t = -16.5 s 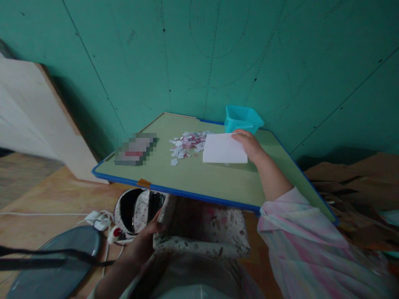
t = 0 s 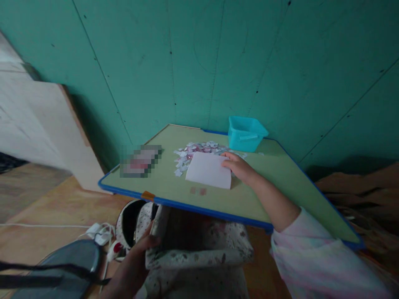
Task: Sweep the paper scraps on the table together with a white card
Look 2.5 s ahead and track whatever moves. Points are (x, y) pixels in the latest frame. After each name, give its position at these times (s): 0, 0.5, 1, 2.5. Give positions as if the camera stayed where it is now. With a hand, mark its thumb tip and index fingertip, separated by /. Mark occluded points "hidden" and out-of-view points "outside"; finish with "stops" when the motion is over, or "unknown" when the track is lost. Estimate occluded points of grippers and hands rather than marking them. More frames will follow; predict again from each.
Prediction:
white card: (209, 170) (203, 179) (202, 180) (202, 184)
floral fabric bin: (199, 239) (202, 242) (200, 240) (199, 248)
small pinkish paper scrap: (193, 190) (189, 197) (190, 197) (188, 201)
small pinkish paper scrap: (203, 192) (199, 198) (200, 199) (200, 204)
left hand: (160, 240)/(165, 215) (160, 239)/(165, 219) (166, 240)/(167, 219) (158, 240)/(161, 222)
right hand: (222, 166)/(219, 163) (217, 174)/(215, 169) (215, 177)/(213, 172) (216, 180)/(212, 174)

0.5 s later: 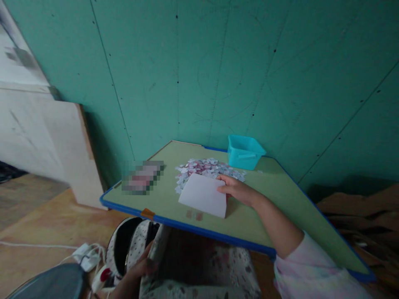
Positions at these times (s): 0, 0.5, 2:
floral fabric bin: (201, 266) (199, 264) (197, 273)

